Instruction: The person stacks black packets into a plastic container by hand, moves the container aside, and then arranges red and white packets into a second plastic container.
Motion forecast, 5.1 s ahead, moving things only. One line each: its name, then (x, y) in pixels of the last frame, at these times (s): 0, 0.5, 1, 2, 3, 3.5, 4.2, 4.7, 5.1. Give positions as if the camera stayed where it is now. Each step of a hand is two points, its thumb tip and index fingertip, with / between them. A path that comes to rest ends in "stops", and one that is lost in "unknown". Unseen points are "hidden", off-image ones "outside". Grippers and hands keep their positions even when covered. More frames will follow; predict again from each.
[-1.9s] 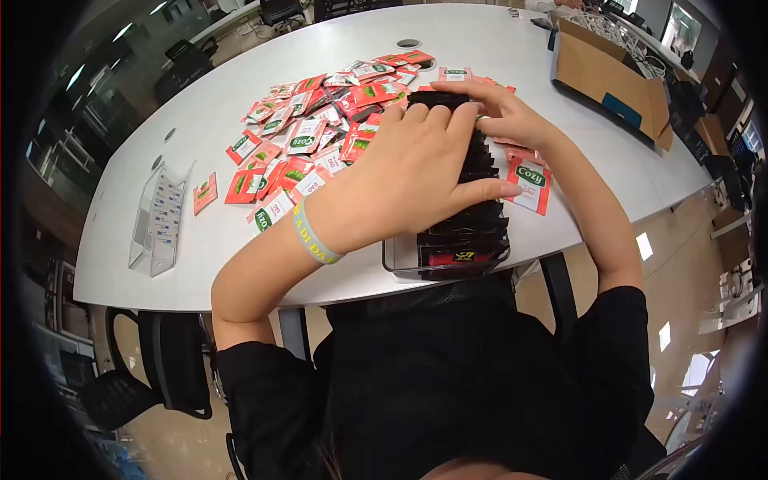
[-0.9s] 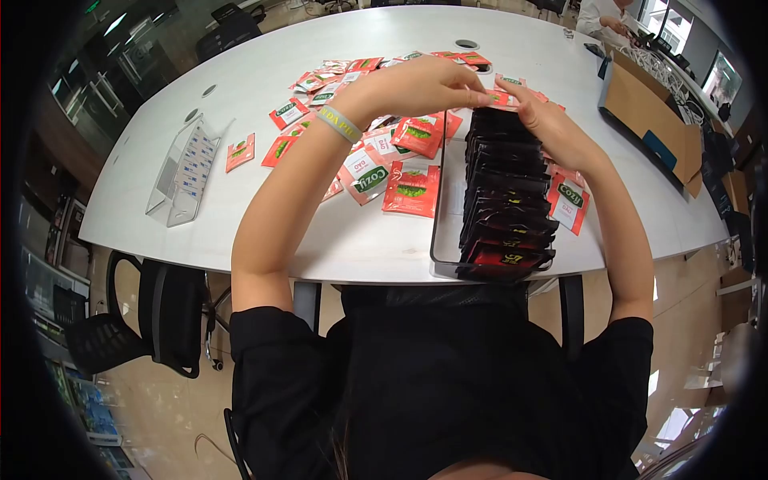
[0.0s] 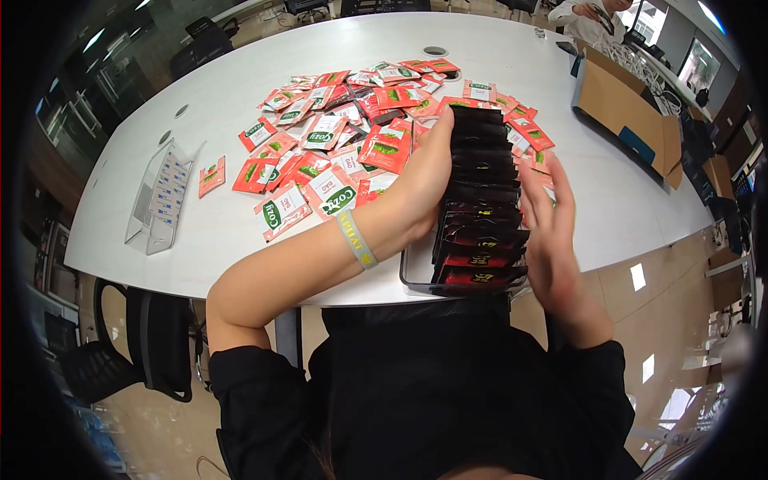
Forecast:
clear plastic container of black packets: (470, 206) (487, 194) (485, 169) (490, 155) (491, 158) (490, 159) (486, 157) stops
left hand: (448, 110)/(492, 135) (433, 98)/(490, 111) (433, 153)/(393, 102) (476, 155)/(437, 72) (491, 151)/(467, 81) (494, 147)/(468, 84) (435, 153)/(425, 76) (438, 153)/(428, 80) (366, 103)/(351, 85)
right hand: (557, 272)/(553, 154) (539, 229)/(542, 130) (532, 229)/(575, 135) (533, 172)/(527, 88) (520, 160)/(529, 79) (516, 158)/(532, 76) (532, 167)/(539, 90) (554, 150)/(541, 101) (552, 151)/(538, 100)

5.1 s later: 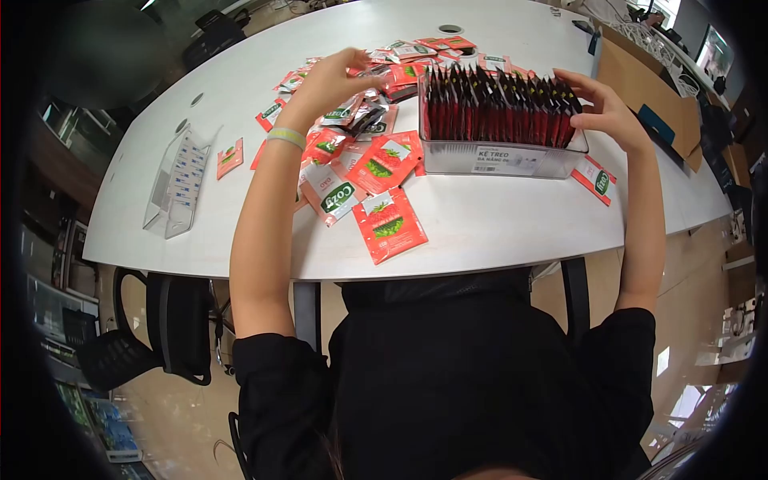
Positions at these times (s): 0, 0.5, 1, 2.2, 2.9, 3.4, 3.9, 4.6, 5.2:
black and red coffee packet: hidden hidden (408, 37) (599, 91) (576, 105) (568, 113) (575, 113) (579, 111) (584, 115)
left hand: (383, 78)/(367, 62) (363, 107)/(354, 104) (373, 14)/(365, 35) (446, 76)/(438, 58) (445, 78)/(438, 60) (448, 78)/(440, 60) (470, 102)/(440, 60) (544, 138)/(527, 66) (564, 127)/(561, 85)
right hand: (571, 123)/(556, 73) (569, 122)/(555, 71) (512, 95)/(537, 34) (599, 82)/(604, 57) (576, 121)/(577, 101) (571, 128)/(571, 102) (572, 136)/(564, 70) (572, 148)/(569, 75) (577, 142)/(577, 81)

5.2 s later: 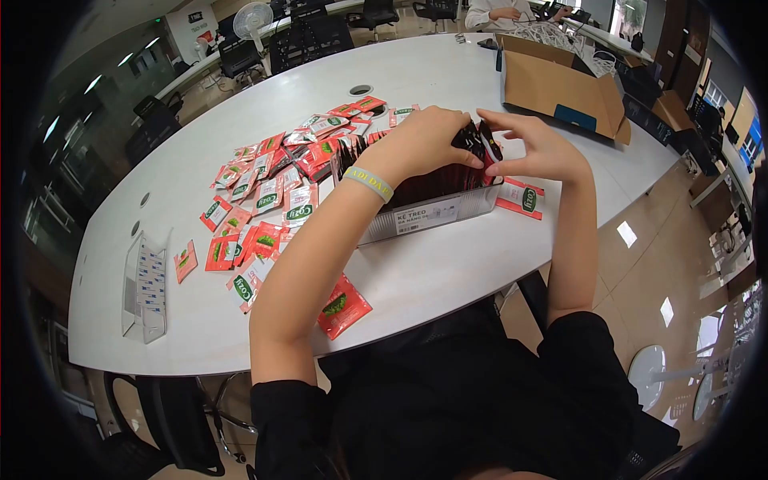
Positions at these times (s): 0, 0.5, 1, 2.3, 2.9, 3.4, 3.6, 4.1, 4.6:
red and white Cozy tea packet: (520, 197) (520, 197) (520, 197) (520, 197) (520, 197) (520, 197) (520, 197) (517, 200) (520, 176)
left hand: (474, 164)/(464, 123) (473, 171)/(459, 120) (470, 172)/(460, 112) (480, 172)/(472, 111) (469, 176)/(459, 104) (468, 178)/(448, 112) (471, 178)/(449, 111) (390, 64)/(359, 55) (282, 134)/(271, 133)
right hand: (489, 175)/(477, 115) (494, 158)/(493, 145) (489, 154)/(478, 126) (491, 148)/(485, 151) (489, 160)/(470, 121) (491, 170)/(483, 152) (491, 167)/(489, 155) (515, 207)/(511, 161) (509, 178)/(502, 151)

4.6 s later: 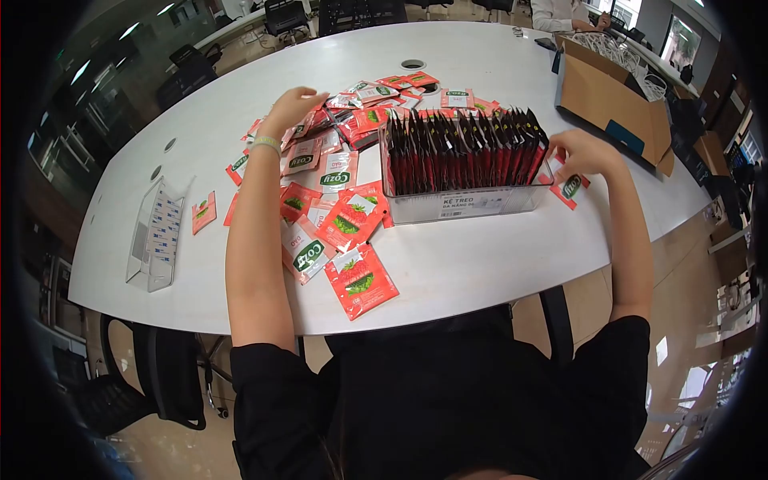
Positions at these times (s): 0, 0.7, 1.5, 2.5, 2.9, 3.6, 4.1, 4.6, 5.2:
black and red coffee packet: hidden (338, 103) (411, 113) (439, 146) (413, 177) stops
black and red coffee packet: hidden hidden hidden hidden hidden (363, 142) (358, 140) (315, 70) (416, 131)
red and white Cozy tea packet: (568, 185) (553, 177) stops
left hand: (328, 95)/(315, 92) (329, 103)/(326, 102) (400, 93)/(393, 87) (361, 160)/(362, 146) (348, 168)/(342, 161) (364, 156)/(351, 142) (351, 155)/(351, 143) (296, 104)/(289, 87) (391, 169)/(375, 130)
right hand: (554, 184)/(551, 155) (538, 143)/(542, 135) (532, 114)/(521, 117) (477, 118)/(472, 90) (439, 162)/(436, 145) (427, 168)/(417, 139) (429, 170)/(419, 139) (433, 161)/(427, 127) (453, 130)/(458, 89)

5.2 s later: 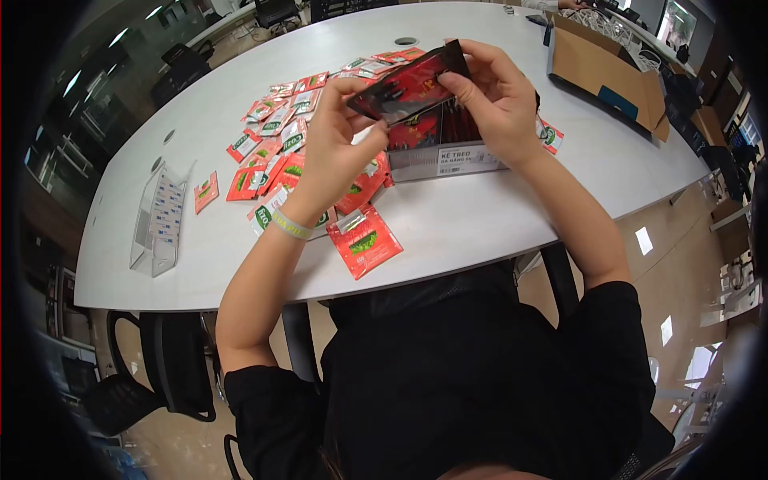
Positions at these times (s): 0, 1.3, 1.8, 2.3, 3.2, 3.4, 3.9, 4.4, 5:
black and red coffee packet: (409, 85) (406, 132) (401, 131) (404, 131) (412, 130) (410, 128) (417, 124) (423, 125) (414, 131)
left hand: (388, 122)/(371, 88) (278, 119)/(273, 113) (227, 132)/(216, 140) (316, 108)/(312, 96) (349, 98)/(330, 97) (330, 89)/(326, 85) (368, 110)/(323, 97) (354, 104)/(332, 104) (401, 40)/(406, 50)
right hand: (444, 82)/(446, 45) (414, 128)/(401, 98) (416, 131)/(395, 101) (413, 130)/(397, 101) (415, 134)/(402, 104) (415, 132)/(405, 101) (426, 106)/(426, 76) (423, 110)/(420, 78) (449, 69)/(441, 53)

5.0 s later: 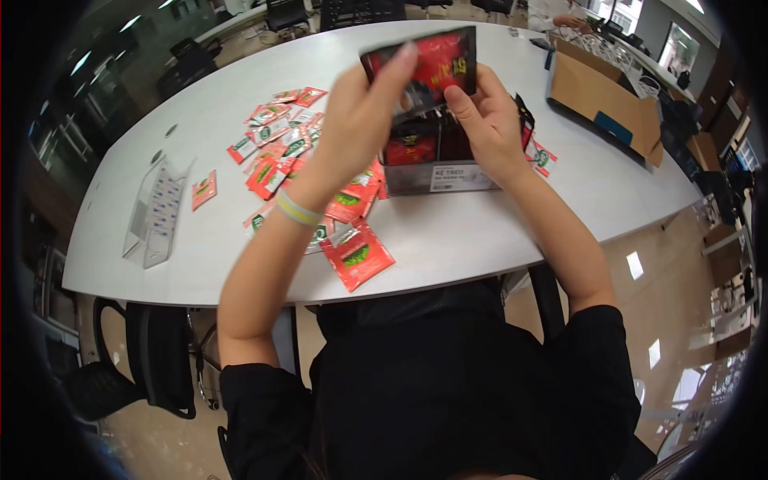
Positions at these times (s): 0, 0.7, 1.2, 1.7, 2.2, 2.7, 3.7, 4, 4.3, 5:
black and red coffee packet: (422, 72) (415, 130) (405, 153) stops
left hand: (406, 59)/(409, 69) (374, 101)/(378, 79) (422, 152)/(403, 98) (354, 89)/(363, 92) (357, 132)/(338, 114) (395, 96)/(372, 73) (377, 101)/(368, 79) (360, 87)/(356, 69) (340, 68)/(322, 58) (296, 124)/(271, 117)
right hand: (449, 90)/(443, 73) (438, 117)/(429, 86) (450, 120)/(445, 83) (506, 57)/(478, 76) (493, 49)/(512, 35) (466, 51)/(476, 17) (443, 103)/(440, 89) (444, 97)/(445, 89) (403, 82)/(393, 66) (423, 92)/(420, 87)

